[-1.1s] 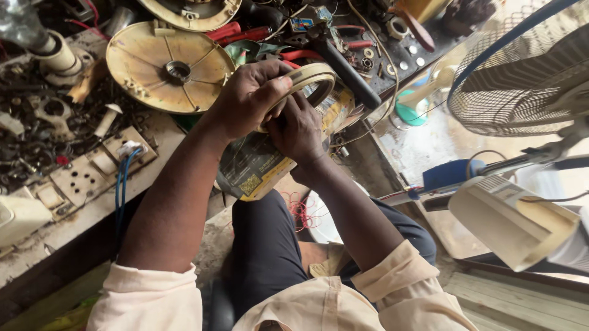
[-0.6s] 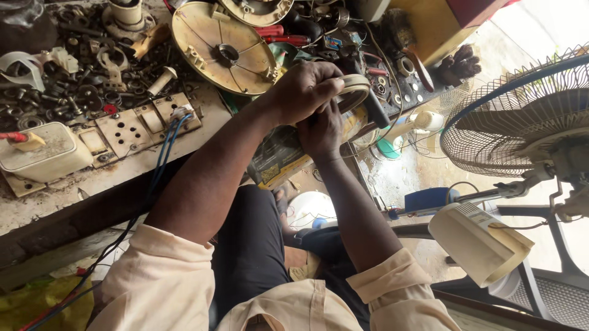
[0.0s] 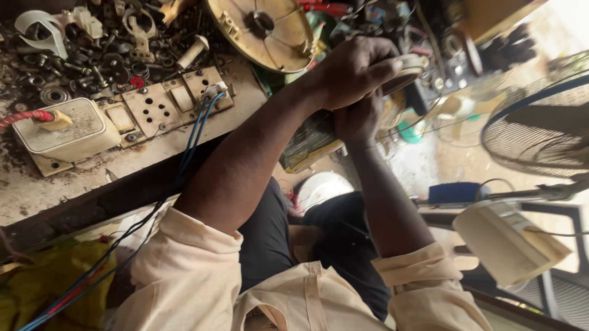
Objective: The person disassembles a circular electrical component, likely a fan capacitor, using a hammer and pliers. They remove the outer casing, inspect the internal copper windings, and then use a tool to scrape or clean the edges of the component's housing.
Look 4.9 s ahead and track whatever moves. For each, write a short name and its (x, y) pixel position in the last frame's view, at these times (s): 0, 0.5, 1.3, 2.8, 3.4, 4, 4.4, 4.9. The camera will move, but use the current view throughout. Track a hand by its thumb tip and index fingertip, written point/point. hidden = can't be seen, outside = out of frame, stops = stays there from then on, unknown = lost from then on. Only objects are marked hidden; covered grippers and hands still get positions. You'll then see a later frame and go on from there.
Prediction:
cream plastic ring housing: (400, 74) (402, 70) (400, 69) (389, 77) (380, 69) (380, 65) stops
left hand: (400, 65)/(397, 67) (390, 63)/(398, 61) (388, 62)/(394, 63) (381, 65)/(388, 51) (385, 76)/(373, 66) (386, 71)/(375, 62) stops
right hand: (335, 92)/(354, 74) (342, 90)/(353, 77) (341, 89)/(354, 78) (347, 117)/(351, 103) (335, 132)/(338, 115) (343, 129)/(344, 111) (345, 134)/(345, 115) (345, 136)/(346, 118)

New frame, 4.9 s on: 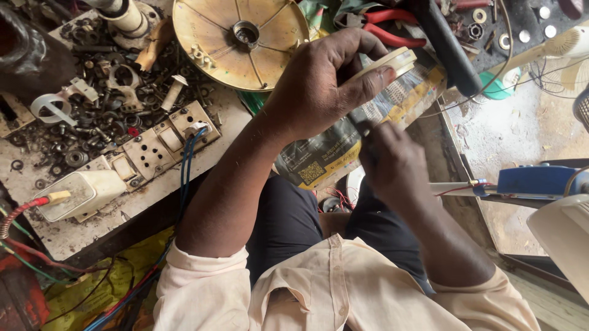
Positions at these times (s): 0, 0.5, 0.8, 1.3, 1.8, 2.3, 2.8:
dark-handled metal scraping tool: (361, 123) (373, 120) (365, 124) (355, 130) (373, 118) (356, 130) (363, 124)
left hand: (390, 75)/(383, 65) (373, 81)/(385, 41) (373, 82)/(382, 46) (381, 76)/(387, 56) (387, 65)/(376, 59) (397, 75)/(388, 77) (398, 76)/(389, 84)
right hand: (359, 146)/(358, 126) (367, 139)/(368, 117) (364, 143)/(366, 124) (359, 146)/(360, 129) (371, 140)/(370, 120) (360, 149)/(356, 130) (367, 140)/(363, 124)

